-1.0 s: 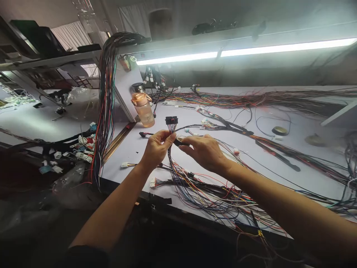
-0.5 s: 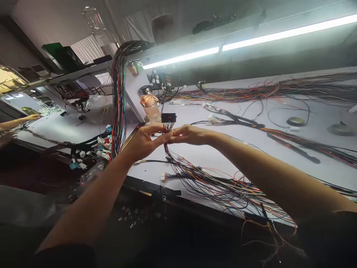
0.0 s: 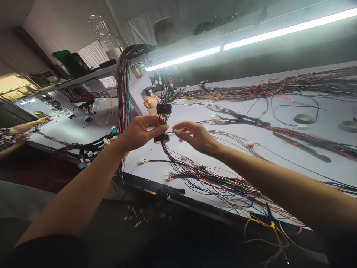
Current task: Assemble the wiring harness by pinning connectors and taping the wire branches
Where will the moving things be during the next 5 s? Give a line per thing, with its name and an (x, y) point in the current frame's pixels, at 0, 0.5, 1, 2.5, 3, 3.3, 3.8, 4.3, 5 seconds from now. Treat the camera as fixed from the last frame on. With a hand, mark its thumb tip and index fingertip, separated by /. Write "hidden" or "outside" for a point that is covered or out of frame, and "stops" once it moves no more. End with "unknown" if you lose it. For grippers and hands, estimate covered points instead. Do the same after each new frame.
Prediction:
multicolored wiring harness with black connector: (181, 167) (199, 171) (195, 174) (204, 174) (206, 174) (207, 180) (208, 179) (190, 182) (193, 171)
black tape roll: (161, 138) (152, 145) (153, 145) (156, 153) (158, 155) (172, 150) (174, 152) (172, 149) (152, 139)
left hand: (167, 129)/(168, 130) (160, 125)/(160, 126) (155, 129)/(157, 129) (163, 135)/(163, 139) (167, 135)/(166, 139) (163, 135)/(163, 138) (169, 144)/(170, 146) (167, 144)/(169, 145) (152, 123)/(152, 127)
right hand: (172, 134)/(170, 132) (154, 159)/(156, 153) (149, 150)/(151, 158) (162, 151)/(164, 155) (162, 150)/(169, 150) (172, 146)/(168, 152) (174, 148)/(169, 151) (168, 154)/(165, 159) (176, 165)/(180, 170)

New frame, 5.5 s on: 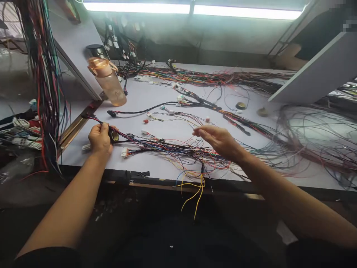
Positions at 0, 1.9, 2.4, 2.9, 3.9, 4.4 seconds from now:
multicolored wiring harness with black connector: (162, 147) (163, 143) (162, 144) (171, 141) (169, 142) (167, 142)
black tape roll: (113, 136) (112, 133) (113, 134) (111, 134) (110, 136) (94, 135)
left hand: (105, 122)/(106, 125) (103, 123)/(105, 125) (103, 123)/(105, 125) (104, 125)/(107, 127) (103, 123)/(103, 127) (81, 118)/(87, 123)
right hand: (197, 134)/(189, 135) (242, 186)/(229, 194) (196, 192)/(185, 181) (205, 175)/(209, 174) (197, 146)/(194, 136) (105, 141)/(92, 133)

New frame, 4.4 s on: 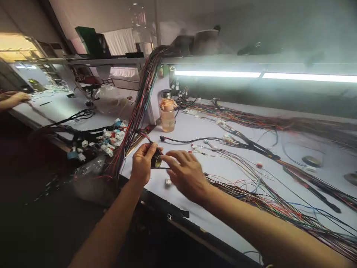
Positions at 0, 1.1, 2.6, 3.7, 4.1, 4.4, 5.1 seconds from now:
multicolored wiring harness with black connector: (223, 188) (220, 185) hidden (237, 192) (221, 190) (217, 190) (229, 195)
black tape roll: (157, 159) (164, 171) hidden (169, 171) (172, 169) (170, 174) (179, 164)
left hand: (155, 144)/(154, 148) (160, 161)/(160, 164) unknown
right hand: (167, 168)/(159, 159) (167, 167)/(169, 162) unknown

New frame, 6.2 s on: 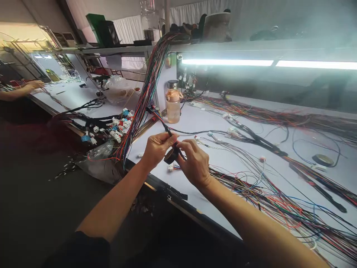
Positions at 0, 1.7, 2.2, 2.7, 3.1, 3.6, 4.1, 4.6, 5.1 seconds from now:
multicolored wiring harness with black connector: (226, 181) hidden (232, 176) (237, 178) (234, 182) (227, 186) (244, 182) (239, 179) (237, 179)
black tape roll: (171, 156) (182, 147) (174, 155) (187, 152) (190, 153) (184, 158) (184, 153) (185, 158) (187, 160)
right hand: (177, 153)/(176, 148) (185, 153)/(186, 142) (180, 150)/(172, 143) (187, 149)/(186, 146) (189, 151)/(185, 153) (181, 159)/(183, 163) (187, 159)/(181, 147) (187, 152)/(185, 151) (192, 154)/(189, 153)

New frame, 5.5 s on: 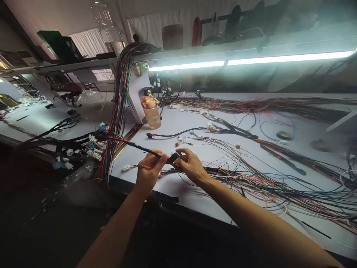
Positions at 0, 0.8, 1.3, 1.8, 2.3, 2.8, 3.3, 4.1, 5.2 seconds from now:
black tape roll: (173, 159) (168, 164) (174, 164) (173, 160) (171, 172) (169, 177) (174, 175) hidden (181, 179)
left hand: (167, 158)/(169, 159) (171, 146)/(171, 151) (165, 153)/(166, 151) (165, 162)/(164, 161) (174, 165)/(174, 165) (165, 159)/(161, 159) (163, 162)/(160, 163) (171, 166)/(170, 168) (169, 160)/(173, 164)
right hand: (175, 160)/(172, 159) (170, 160)/(168, 157) (175, 159)/(177, 159) (175, 160)/(174, 164) (174, 172)/(180, 181) (175, 175)/(166, 166) (172, 167)/(171, 167) unknown

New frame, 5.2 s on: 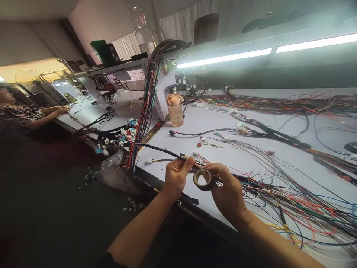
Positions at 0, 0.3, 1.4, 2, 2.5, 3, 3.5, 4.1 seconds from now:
multicolored wiring harness with black connector: (245, 184) (260, 189) (272, 189) (260, 187) (268, 191) (262, 195) (262, 191) (260, 190)
black tape roll: (204, 179) (210, 174) (202, 178) (211, 185) (219, 175) (207, 179) (210, 184) (217, 189)
left hand: (192, 158)/(195, 163) (196, 163)/(197, 161) (197, 156)/(196, 158) (198, 161)/(198, 163) (200, 166)/(200, 169) (206, 162)/(205, 164) (203, 157)/(203, 160) (207, 170)/(207, 171)
right hand: (205, 171)/(206, 170) (208, 169)/(211, 170) (215, 177)/(206, 165) (213, 181)/(206, 174) (218, 175)/(213, 172) (218, 182)/(211, 183) (214, 179)/(209, 177) (219, 182)/(220, 180)

